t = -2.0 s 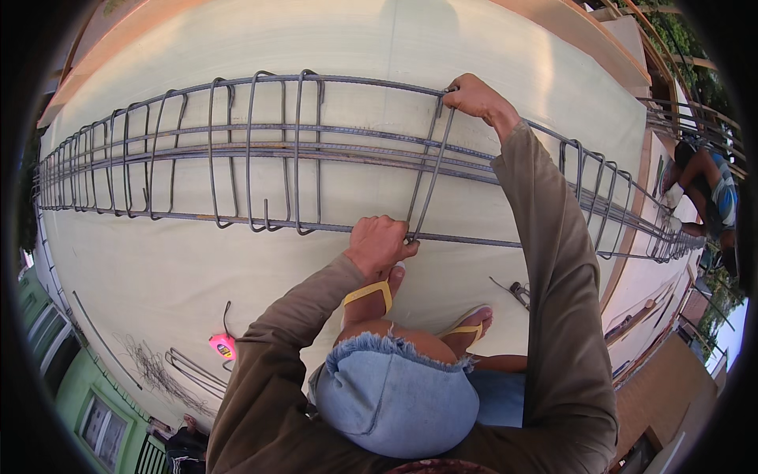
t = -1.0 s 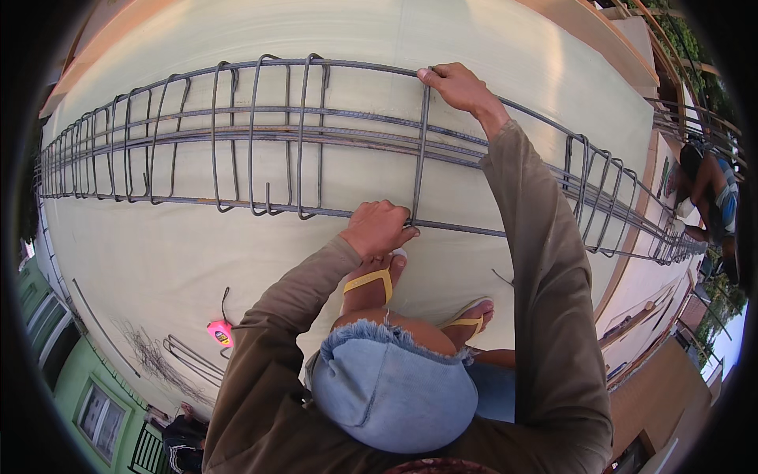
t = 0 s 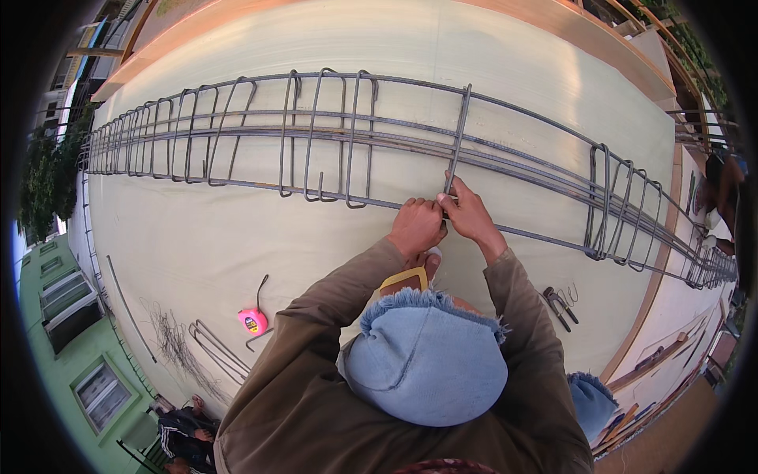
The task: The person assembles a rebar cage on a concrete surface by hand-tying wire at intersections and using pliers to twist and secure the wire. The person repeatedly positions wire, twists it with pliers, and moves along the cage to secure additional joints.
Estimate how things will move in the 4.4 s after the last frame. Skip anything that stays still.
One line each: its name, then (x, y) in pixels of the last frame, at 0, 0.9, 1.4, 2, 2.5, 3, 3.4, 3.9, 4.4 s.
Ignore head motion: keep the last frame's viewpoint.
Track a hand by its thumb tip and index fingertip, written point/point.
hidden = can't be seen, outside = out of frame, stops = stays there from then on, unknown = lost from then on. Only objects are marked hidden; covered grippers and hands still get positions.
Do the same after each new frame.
rectangular rebar stirrup: (361, 139) (384, 140) (375, 143) stops
rectangular rebar stirrup: (231, 130) (231, 130) (231, 130) (237, 125) (240, 124) (247, 127) (237, 134) stops
left hand: (439, 225)/(433, 214) (386, 139)/(390, 132) (280, 121)/(267, 116) (230, 138)/(232, 143) (230, 133)/(234, 140) (236, 133)/(239, 140) (298, 124)/(296, 123) (275, 125)/(276, 120) (275, 124)/(269, 117)
right hand: (442, 194)/(447, 178) (451, 186)/(476, 163) (458, 186)/(480, 163) (460, 189)/(478, 166) (459, 190)/(475, 168) (454, 193)/(469, 170) (452, 192)/(469, 169) (452, 194)/(468, 171) (451, 197)/(465, 176)

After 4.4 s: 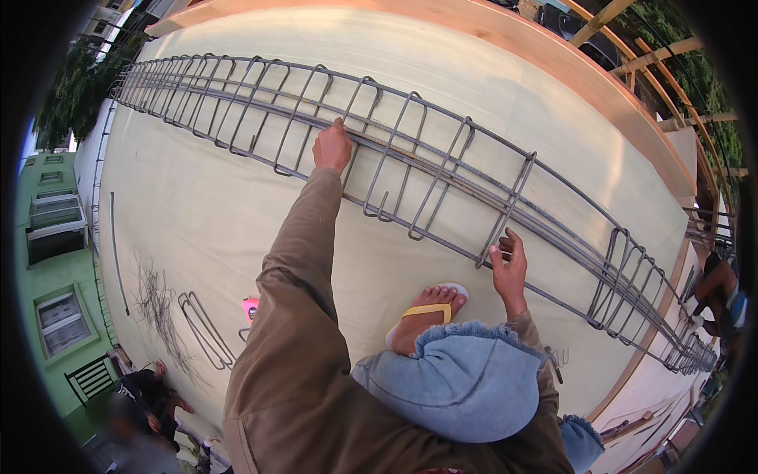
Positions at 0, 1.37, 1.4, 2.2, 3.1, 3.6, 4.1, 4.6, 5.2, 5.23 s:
length of thin tie wire: (561, 355) (561, 355) (561, 355) (561, 355) (561, 355) (561, 355) (555, 353) (543, 363) (596, 314) (589, 308)
rectangular rebar stirrup: (507, 210) (501, 211) (501, 212) (502, 206) (497, 206) (497, 205) (495, 202) (491, 200) (503, 203) (503, 203)
left hand: (346, 125)/(341, 117) (451, 250)/(455, 229) (457, 255)/(458, 235) (473, 268)/(461, 257) (474, 275)/(462, 263) (476, 266)/(461, 258) (471, 262)/(455, 254) (465, 257)/(447, 252) (512, 280)/(512, 266) (523, 276)/(521, 265)
right hand: (492, 247)/(507, 230) (476, 247)/(481, 241) (476, 246)/(482, 240) (505, 177)/(522, 177) (505, 178)/(510, 161) (507, 179)/(521, 165) (557, 369)/(559, 365) (554, 377)/(559, 373) (596, 339)/(615, 327) (591, 328)/(609, 314)

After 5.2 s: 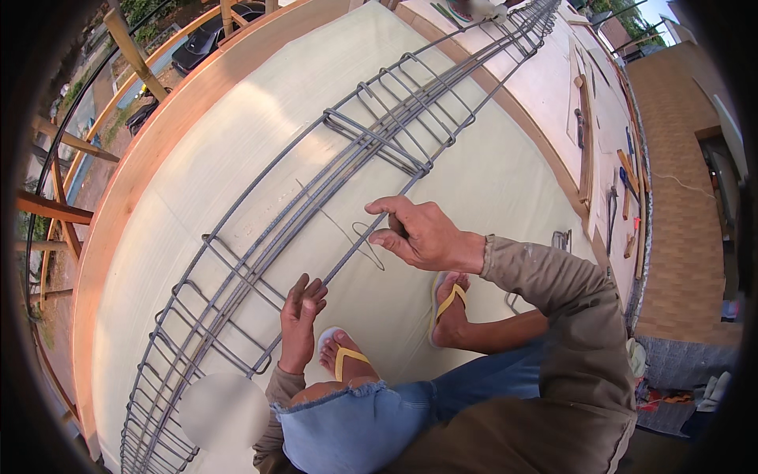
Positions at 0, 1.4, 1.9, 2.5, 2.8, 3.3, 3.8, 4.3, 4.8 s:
length of thin tie wire: (353, 237) (193, 365) (191, 368) (329, 417) (310, 378) (306, 360) (296, 325) (299, 316) (303, 313)
left hand: (304, 298)/(307, 280) (152, 360)/(165, 352) (158, 364)/(179, 369) (321, 405)/(330, 421) (298, 364)/(312, 378) (297, 336)/(298, 324) (310, 318)/(312, 321) (311, 311)/(314, 320) (312, 310)/(316, 315)
right hand: (375, 244)/(369, 208) (257, 396)/(236, 373) (266, 411)/(240, 377) (269, 259)/(267, 247) (264, 314)/(267, 305) (263, 306)/(268, 307) (276, 298)/(280, 298) (272, 302)/(282, 299) (279, 303)/(285, 301)

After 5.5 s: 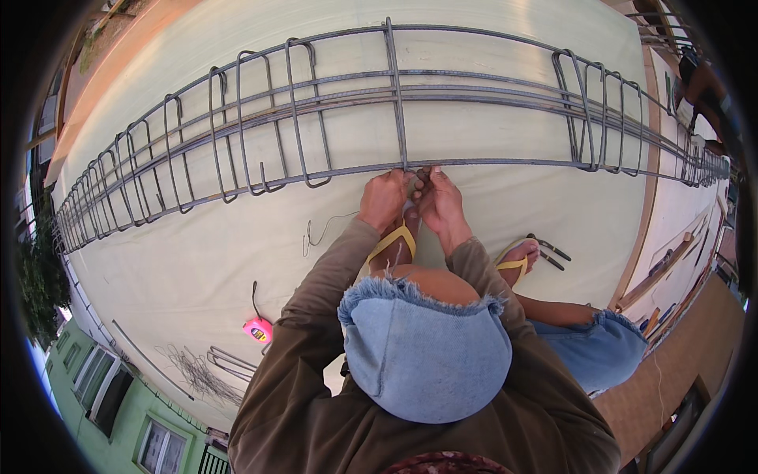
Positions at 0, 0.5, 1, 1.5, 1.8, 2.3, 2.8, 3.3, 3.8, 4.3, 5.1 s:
steel tying pliers: (547, 250) (547, 250) (547, 250) (547, 250) (547, 250) (547, 250) (547, 250) (547, 250) (547, 250) (547, 252) (445, 204)
length of thin tie wire: (346, 214) (339, 213) (342, 215) (341, 217) (336, 215) (329, 137) (491, 142) (504, 155) stops
left hand: (410, 176)/(400, 180) (410, 173)/(403, 184) (412, 174)/(400, 186) (413, 177)/(402, 185) (409, 183)/(400, 186) (409, 183)/(409, 182) (389, 177)/(394, 157) (398, 175)/(392, 164) (398, 176)/(392, 163) (399, 179)/(394, 167) (406, 176)/(396, 168)
right hand: (436, 165)/(425, 170) (414, 158)/(411, 160) (424, 169)/(424, 169) (415, 140)/(416, 149) (420, 174)/(417, 171) (405, 184)/(409, 176) (413, 167)/(404, 182) (419, 166)/(408, 184) (509, 214)/(510, 222) (556, 269)/(559, 254) (481, 241)/(458, 204)

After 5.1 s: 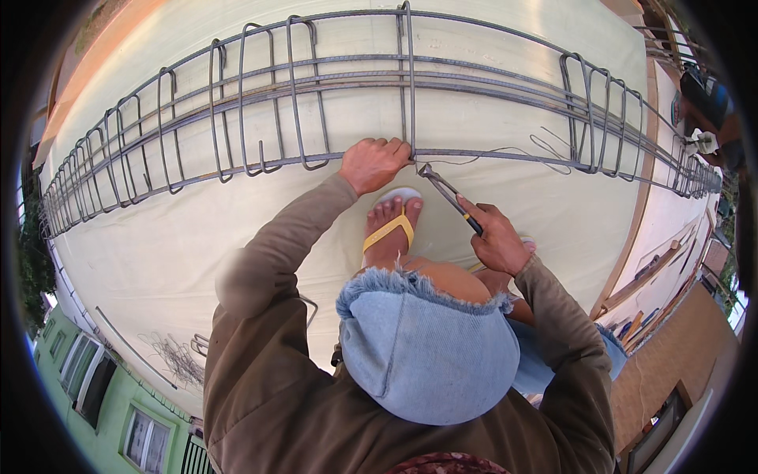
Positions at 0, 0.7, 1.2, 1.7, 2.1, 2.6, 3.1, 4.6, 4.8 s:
steel tying pliers: (448, 194) (437, 203) (433, 203) (433, 207) (438, 213) (442, 201) (431, 219) (442, 227) (439, 220)
length of thin tie wire: (503, 149) (489, 175) (449, 199) (409, 223) (424, 239) (447, 242) (469, 245) (463, 275) (464, 261)
left hand: (407, 164)/(397, 155) (400, 160)/(398, 154) (397, 159)/(396, 154) (398, 172)/(394, 158) (439, 170)/(448, 181) (444, 167)/(445, 178) (432, 167)/(433, 184) (438, 175)/(446, 191) (450, 177)/(447, 193)
right hand: (479, 234)/(459, 196) (442, 229)/(444, 220) (435, 237)/(452, 210) (446, 220)/(437, 227) (457, 220)/(439, 233) (445, 230)/(463, 220) (497, 198)/(482, 207) (464, 226)/(444, 241) (471, 220)/(464, 209)

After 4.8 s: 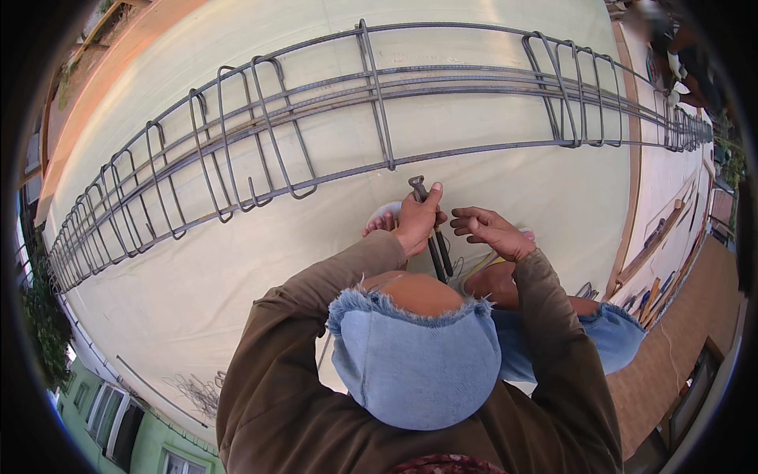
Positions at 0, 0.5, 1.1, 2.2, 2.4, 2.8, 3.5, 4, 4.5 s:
steel tying pliers: (431, 225) (475, 204) (491, 193) stops
length of thin tie wire: (463, 261) (423, 240) (437, 218) (377, 149) (374, 130) (340, 142) (354, 99) (360, 89) (362, 38)
left hand: (436, 181)/(436, 197) (446, 175)/(451, 187) (457, 184)/(467, 185) (347, 91)/(349, 82) (367, 96)/(371, 88) (328, 77)/(337, 75) (345, 47)/(354, 47) (357, 45)/(365, 54) (365, 27)/(372, 45)
right hand: (461, 220)/(456, 210) (484, 231)/(468, 202) (466, 190)/(468, 202) (399, 179)/(379, 189) (385, 157)/(384, 164) (401, 113)/(397, 103) (342, 24)/(353, 31) (351, 14)/(352, 21) (352, 17)/(352, 22)

